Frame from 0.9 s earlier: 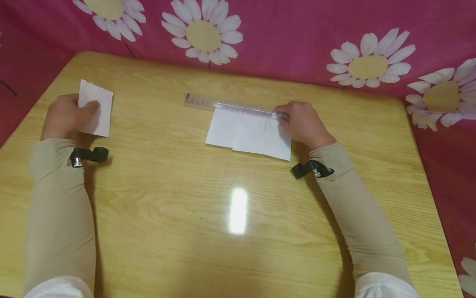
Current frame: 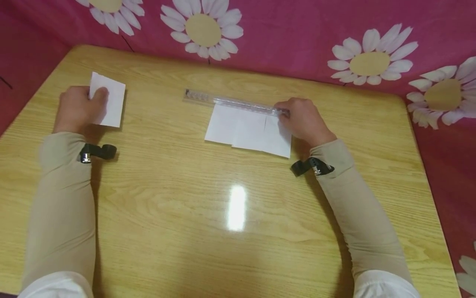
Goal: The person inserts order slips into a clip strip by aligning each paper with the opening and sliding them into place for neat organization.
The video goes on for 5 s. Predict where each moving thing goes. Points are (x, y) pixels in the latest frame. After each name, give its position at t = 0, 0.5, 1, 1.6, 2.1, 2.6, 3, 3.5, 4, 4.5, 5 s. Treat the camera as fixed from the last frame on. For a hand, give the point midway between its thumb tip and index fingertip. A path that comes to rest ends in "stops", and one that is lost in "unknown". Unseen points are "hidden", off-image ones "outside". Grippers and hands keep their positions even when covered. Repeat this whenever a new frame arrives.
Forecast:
small white paper order slip: (106, 100) (115, 100) (122, 102) (130, 101) (138, 102) (145, 103) (149, 105) (154, 105) (162, 108) (166, 108) (171, 108)
left hand: (111, 97) (118, 97) (123, 97) (130, 96) (140, 98) (147, 97) (151, 101) (157, 101) (166, 103) (169, 105) (174, 104)

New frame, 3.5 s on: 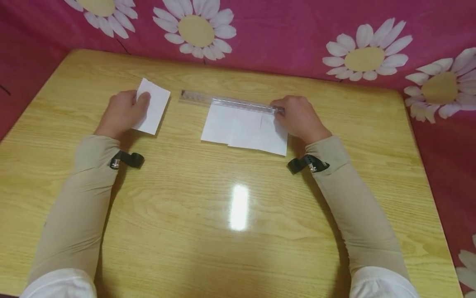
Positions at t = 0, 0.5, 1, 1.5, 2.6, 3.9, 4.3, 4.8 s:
small white paper order slip: (150, 107) (158, 109) (162, 110) (167, 109) (175, 111) (181, 113) (183, 113) (185, 113)
left hand: (153, 103) (162, 105) (165, 106) (170, 105) (178, 110) (184, 113) (187, 114) (189, 114)

